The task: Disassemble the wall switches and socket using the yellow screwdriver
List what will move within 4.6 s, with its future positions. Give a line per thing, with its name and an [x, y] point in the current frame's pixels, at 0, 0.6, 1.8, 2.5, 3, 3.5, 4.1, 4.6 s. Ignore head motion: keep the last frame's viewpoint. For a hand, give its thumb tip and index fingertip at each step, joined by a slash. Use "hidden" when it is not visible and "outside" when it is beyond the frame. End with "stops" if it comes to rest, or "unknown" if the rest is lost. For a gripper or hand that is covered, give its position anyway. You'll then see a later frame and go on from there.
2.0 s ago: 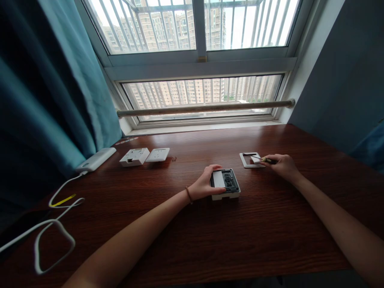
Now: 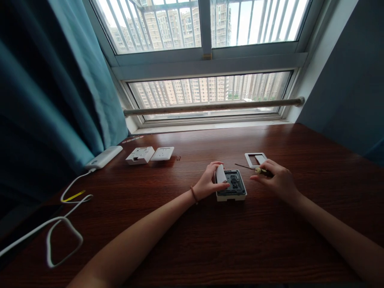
yellow and black screwdriver: [257, 170] [259, 179] [262, 162] [257, 165] [246, 150] [239, 159] [233, 160] [232, 159]
white switch rocker cover: [221, 174] [247, 163] [255, 158] stops
left hand: [231, 188]/[228, 169] [236, 199]/[229, 163] [235, 198]/[231, 165] [232, 191]/[227, 164] [225, 198]/[225, 167] [225, 200]/[225, 168] [226, 200]/[226, 167] [225, 193]/[226, 161]
right hand: [252, 177]/[256, 174] [254, 176]/[248, 171] [259, 165]/[255, 166] [267, 160]/[269, 154] [246, 140]/[255, 134] [237, 156]/[245, 148] [234, 164]/[237, 143] [235, 162]/[235, 134]

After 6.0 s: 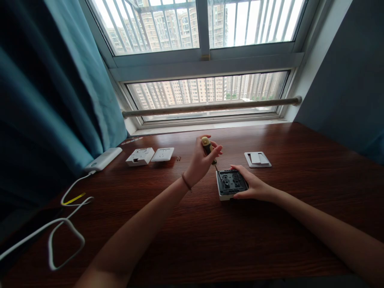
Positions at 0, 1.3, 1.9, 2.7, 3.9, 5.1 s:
left hand: [219, 148]/[212, 140] [219, 158]/[223, 147] [231, 163]/[223, 155] [224, 162]/[221, 152] [225, 161]/[217, 150] [224, 160]/[219, 142]

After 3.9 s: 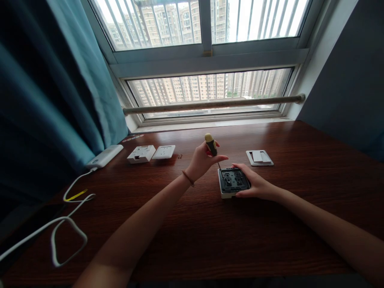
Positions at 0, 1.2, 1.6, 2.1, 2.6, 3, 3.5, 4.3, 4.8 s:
yellow and black screwdriver: [215, 156] [217, 155] [222, 155] [221, 156] [220, 155] [218, 156] [217, 154] [212, 167] [213, 180]
left hand: [228, 159]/[220, 148] [226, 158]/[221, 140] [225, 156]/[227, 143] [226, 158]/[229, 143] [226, 159]/[229, 144] [228, 161]/[226, 147] [229, 162]/[225, 151] [221, 172]/[217, 171] [224, 182]/[221, 182]
right hand: [238, 196]/[232, 165] [238, 196]/[232, 165] [238, 196]/[232, 165] [238, 196]/[233, 165] [239, 197]/[233, 165] [239, 196]/[232, 165] [239, 196]/[233, 165] [230, 177]/[229, 177] [226, 179]/[226, 178]

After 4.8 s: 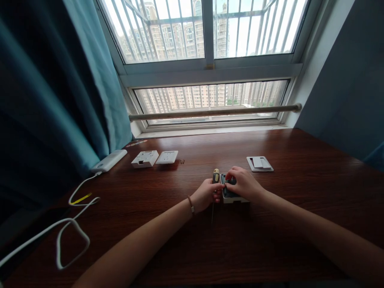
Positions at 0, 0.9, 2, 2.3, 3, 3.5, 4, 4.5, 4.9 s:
yellow and black screwdriver: [215, 185] [216, 184] [216, 184] [216, 184] [216, 183] [215, 183] [216, 156] [215, 161] [217, 162]
left hand: [225, 186]/[222, 187] [226, 186]/[223, 186] [227, 187]/[223, 188] [227, 187]/[224, 187] [227, 188]/[223, 188] [226, 185]/[222, 185] [223, 161]/[219, 154] [222, 166]/[217, 158] [225, 167]/[219, 159]
right hand: [227, 184]/[228, 182] [226, 181]/[227, 182] [228, 183]/[228, 186] [229, 184]/[228, 186] [226, 183]/[225, 183] [229, 181]/[230, 180] [242, 181]/[238, 167] [241, 181]/[237, 170] [241, 181]/[238, 170]

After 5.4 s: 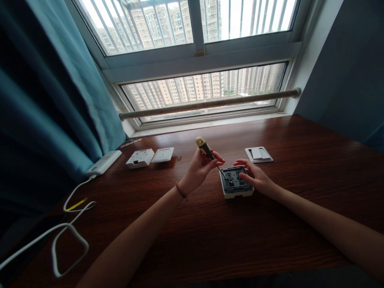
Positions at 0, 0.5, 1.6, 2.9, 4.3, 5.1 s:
yellow and black screwdriver: [211, 157] [213, 161] [214, 167] [184, 151] [232, 149] [233, 150]
left hand: [220, 162]/[213, 154] [222, 166]/[217, 149] [225, 174]/[219, 173] [183, 153]/[183, 154] [241, 153]/[235, 145] [245, 155]/[240, 148]
right hand: [240, 175]/[236, 163] [240, 175]/[236, 163] [240, 175]/[235, 163] [239, 198]/[232, 165] [250, 198]/[238, 158] unknown

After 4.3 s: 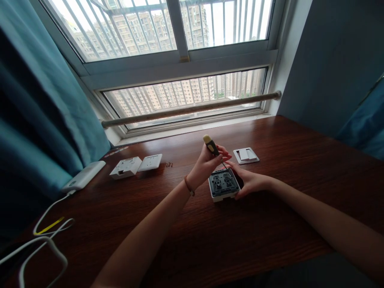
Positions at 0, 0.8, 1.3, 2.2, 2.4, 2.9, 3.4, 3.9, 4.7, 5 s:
left hand: [225, 156]/[219, 149] [228, 158]/[224, 151] [231, 160]/[223, 153] [230, 160]/[222, 153] [230, 160]/[222, 153] [231, 161]/[223, 153] [230, 160]/[223, 153] [231, 160]/[227, 147] [229, 167]/[229, 160] [228, 165]/[228, 159]

